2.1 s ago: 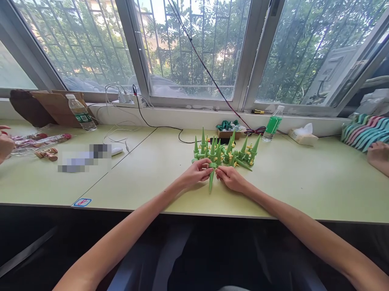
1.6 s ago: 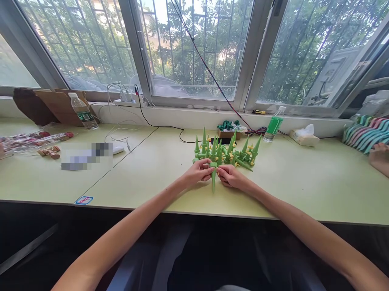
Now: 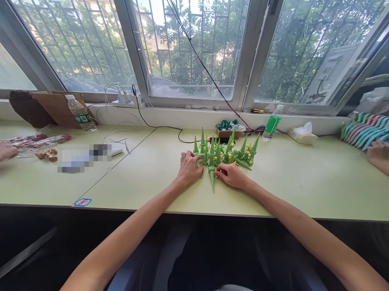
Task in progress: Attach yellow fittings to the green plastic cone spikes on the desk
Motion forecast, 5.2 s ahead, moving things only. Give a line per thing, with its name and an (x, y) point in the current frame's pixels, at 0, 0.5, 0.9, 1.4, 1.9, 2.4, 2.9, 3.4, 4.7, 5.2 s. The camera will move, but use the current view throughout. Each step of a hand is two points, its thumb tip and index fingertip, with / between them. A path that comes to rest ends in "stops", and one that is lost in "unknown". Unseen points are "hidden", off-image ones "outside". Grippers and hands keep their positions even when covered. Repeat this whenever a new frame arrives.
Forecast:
small yellow valve fitting: (198, 164) (198, 163) (197, 163) (196, 162) (214, 167) (216, 166) (218, 166) (215, 169) stops
left hand: (202, 165)/(202, 160) (202, 164)/(202, 162) (200, 162)/(201, 164) (202, 156)/(202, 162) (214, 165)/(213, 170) (212, 163)/(211, 170) (214, 170)/(211, 172) (210, 164)/(208, 167) stops
right hand: (215, 173)/(218, 176) (216, 172)/(217, 175) (216, 171)/(217, 175) (217, 168)/(217, 169) (216, 168)/(216, 168) (218, 167)/(219, 168) (219, 166)/(221, 166) (221, 167)/(220, 166) (215, 171)/(216, 171) (216, 169)/(217, 173)

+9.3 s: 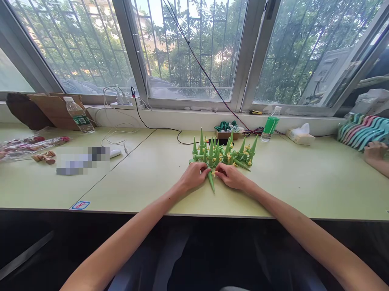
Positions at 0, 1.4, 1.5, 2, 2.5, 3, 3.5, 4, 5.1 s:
bare green cone spike: hidden hidden hidden hidden hidden (190, 168) (196, 160) (196, 160) (198, 170)
green cone spike with yellow fitting: hidden hidden hidden hidden (210, 157) (210, 157) (209, 155) (206, 165) (208, 150)
green cone spike with yellow fitting: hidden hidden hidden hidden hidden hidden (228, 171) (233, 175) (240, 169)
left hand: (210, 169)/(208, 173) (210, 169)/(210, 172) (210, 169)/(210, 172) (211, 171)/(208, 175) (205, 166)/(198, 177) (195, 168)/(191, 171) (210, 165)/(207, 157) (205, 172)/(206, 169) (203, 163)/(203, 158)
right hand: (216, 173)/(217, 175) (216, 173)/(222, 179) (216, 173)/(223, 179) (222, 166)/(227, 175) (251, 151)/(246, 159) (235, 160)/(234, 159) (230, 165)/(229, 165) (230, 172)/(228, 173) (238, 168)/(239, 167)

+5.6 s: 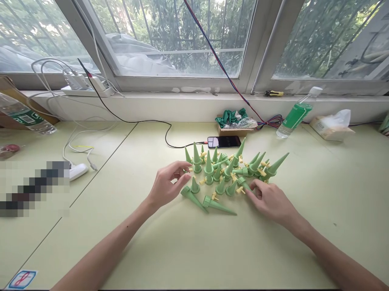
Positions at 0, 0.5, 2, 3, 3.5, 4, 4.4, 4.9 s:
green cone spike with yellow fitting: (245, 185) (255, 184) (244, 181) stops
left hand: (191, 174)/(192, 169) (184, 166)/(185, 163) (167, 152)/(176, 157) (171, 155)/(178, 162) (181, 150)/(189, 149) (186, 148)/(194, 157) (189, 150)/(192, 153) (193, 152)/(195, 151)
right hand: (247, 190)/(253, 195) (254, 184)/(256, 187) (241, 154)/(235, 152) (240, 161)/(237, 160) (245, 154)/(244, 154) (255, 154)/(252, 151) (252, 155)/(249, 153) (250, 157)/(248, 155)

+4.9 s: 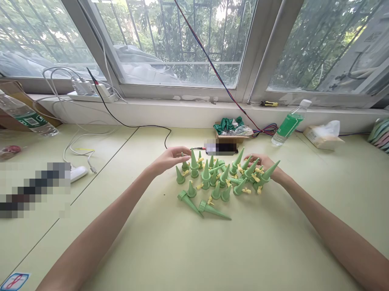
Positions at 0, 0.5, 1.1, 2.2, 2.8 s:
green plastic cone spike: (201, 160) (201, 160) (197, 157) (190, 154) (193, 159)
left hand: (191, 158)/(193, 156) (202, 156)/(203, 154) (200, 156)/(201, 156) (198, 155)/(196, 156) (201, 158)/(198, 155)
right hand: (246, 163)/(244, 161) (246, 147)/(241, 147) (241, 154)/(239, 153) (234, 144)/(236, 149) (224, 168)/(225, 171)

